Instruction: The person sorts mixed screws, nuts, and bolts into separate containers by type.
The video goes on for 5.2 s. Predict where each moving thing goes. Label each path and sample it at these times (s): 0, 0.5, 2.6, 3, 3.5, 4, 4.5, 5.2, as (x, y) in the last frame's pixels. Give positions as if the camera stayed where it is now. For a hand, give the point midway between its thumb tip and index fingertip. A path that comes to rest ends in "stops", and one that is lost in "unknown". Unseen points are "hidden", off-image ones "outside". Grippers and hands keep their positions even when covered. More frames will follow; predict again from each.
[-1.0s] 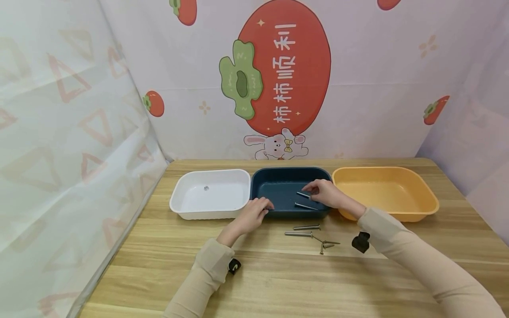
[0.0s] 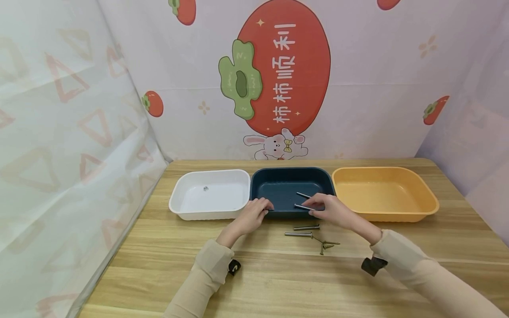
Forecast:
right hand: (307, 211) (306, 221) (303, 236) (303, 237) (302, 238) (302, 239) (303, 238) (306, 227)

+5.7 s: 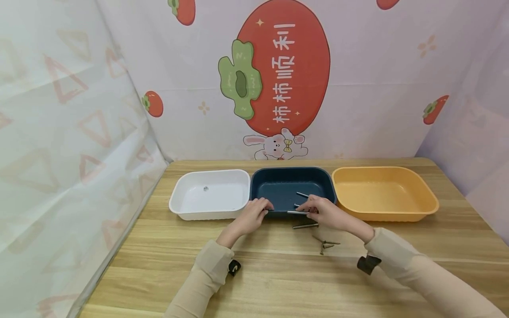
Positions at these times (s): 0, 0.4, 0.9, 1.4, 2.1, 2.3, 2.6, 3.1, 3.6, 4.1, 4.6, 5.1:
long silver bolt: (299, 212) (297, 205) (296, 198) (294, 193) (292, 189) (292, 188) (293, 208) stops
right hand: (303, 214) (302, 206) (301, 200) (299, 196) (296, 190) (296, 189) (294, 187) (294, 193) (296, 201) (300, 213) (304, 225) (307, 228)

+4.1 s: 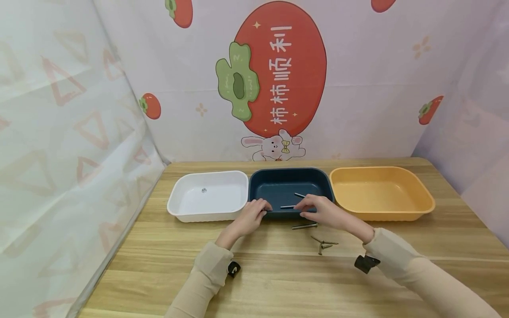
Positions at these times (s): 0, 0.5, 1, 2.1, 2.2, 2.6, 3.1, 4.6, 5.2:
long silver bolt: (305, 226) (305, 226) (304, 226) (304, 229) (304, 230) (304, 232) (305, 231) (303, 209) (300, 196)
right hand: (298, 213) (302, 225) (305, 228) (310, 230) (311, 231) (311, 233) (311, 234) (311, 211) (307, 198)

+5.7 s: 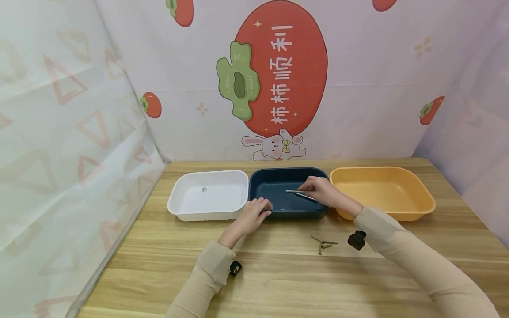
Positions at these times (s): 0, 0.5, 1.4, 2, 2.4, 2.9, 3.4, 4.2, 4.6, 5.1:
long silver bolt: (297, 191) (293, 189) (294, 204) stops
left hand: (272, 212) (272, 212) (272, 212) (280, 210) (298, 218) (317, 230) (323, 241) (321, 251) stops
right hand: (303, 192) (298, 191) (299, 189) (324, 198) (343, 201) (365, 206) (382, 209) (397, 212) (402, 214) (403, 214)

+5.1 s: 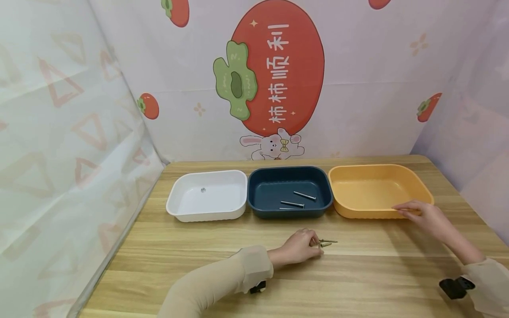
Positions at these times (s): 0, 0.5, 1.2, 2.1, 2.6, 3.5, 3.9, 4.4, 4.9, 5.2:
small brass screw: (320, 248) (321, 248) (322, 249) (331, 235) (342, 221) (352, 206) (354, 205) (340, 199) stops
left hand: (322, 250) (321, 251) (320, 251) (331, 237) (342, 223) (352, 208) (356, 207) (361, 204) (357, 209) (354, 213)

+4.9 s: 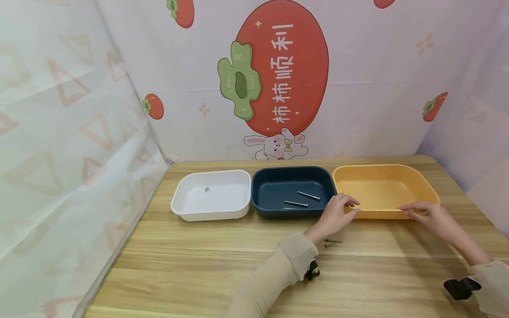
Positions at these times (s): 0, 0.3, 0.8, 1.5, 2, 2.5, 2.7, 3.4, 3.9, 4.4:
left hand: (362, 209) (358, 213) (353, 224) (340, 242) (334, 246) (330, 248) (330, 248) (331, 250) (330, 251) (329, 254)

